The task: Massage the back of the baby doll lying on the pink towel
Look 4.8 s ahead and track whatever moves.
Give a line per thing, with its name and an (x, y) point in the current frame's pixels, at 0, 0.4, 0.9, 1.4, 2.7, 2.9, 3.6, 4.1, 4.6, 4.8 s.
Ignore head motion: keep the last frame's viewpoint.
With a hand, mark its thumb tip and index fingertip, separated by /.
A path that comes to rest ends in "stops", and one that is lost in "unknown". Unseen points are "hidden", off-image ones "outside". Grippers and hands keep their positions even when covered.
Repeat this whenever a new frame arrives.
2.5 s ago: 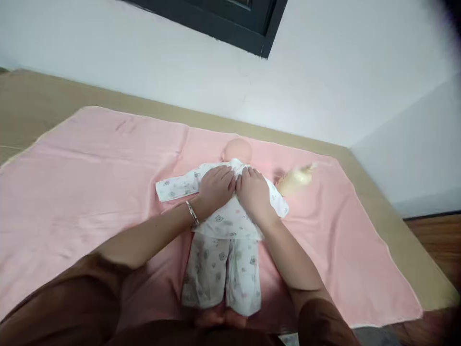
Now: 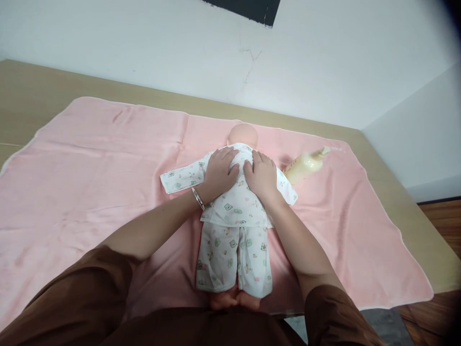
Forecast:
left hand: (236, 165)/(240, 153) (236, 165)/(236, 152) (236, 164)/(239, 154) (237, 165)/(237, 154) (235, 163)/(235, 151) (233, 161)/(232, 150) (230, 159)/(233, 150) (230, 158)/(232, 149) (231, 155)/(232, 151) (247, 152)/(249, 147)
right hand: (249, 162)/(252, 151) (249, 162)/(250, 149) (249, 164)/(249, 152) (248, 163)/(247, 155) (242, 165)/(245, 152) (245, 165)/(242, 149) (241, 167)/(241, 150) (236, 170)/(235, 158) (240, 170)/(236, 159) (240, 169)/(238, 156)

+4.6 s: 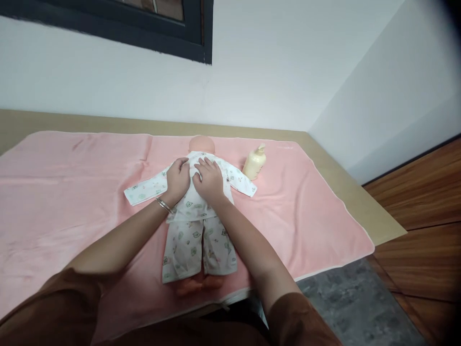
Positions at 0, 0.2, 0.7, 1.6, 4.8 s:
left hand: (187, 163)/(189, 160) (198, 157)/(200, 154) (218, 138)/(226, 133) (232, 158)/(248, 160) unknown
right hand: (196, 174)/(192, 166) (197, 174)/(194, 163) (246, 148)/(235, 142) (240, 144)/(243, 140) unknown

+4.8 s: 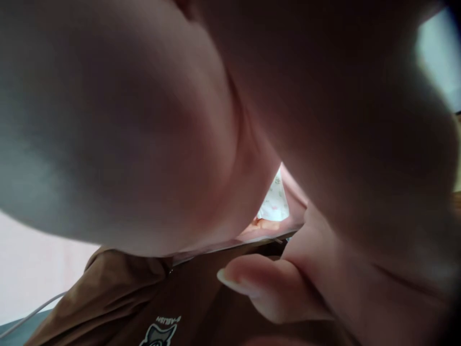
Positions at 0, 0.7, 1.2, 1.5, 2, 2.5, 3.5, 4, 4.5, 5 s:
baby doll in white patterned pajamas: (272, 200) (272, 200) (272, 200) (272, 200) (245, 151) (244, 152) (243, 160) (238, 159) stops

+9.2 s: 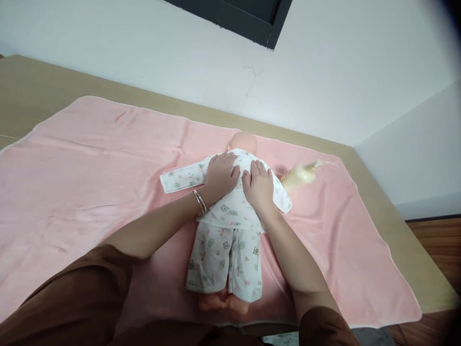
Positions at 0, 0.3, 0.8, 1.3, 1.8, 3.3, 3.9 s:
right hand: (247, 172)/(251, 162) (246, 172)/(250, 162) (247, 172)/(253, 161) (247, 172)/(253, 161) (247, 172)/(253, 161) (246, 172)/(244, 158) (250, 169)/(255, 153)

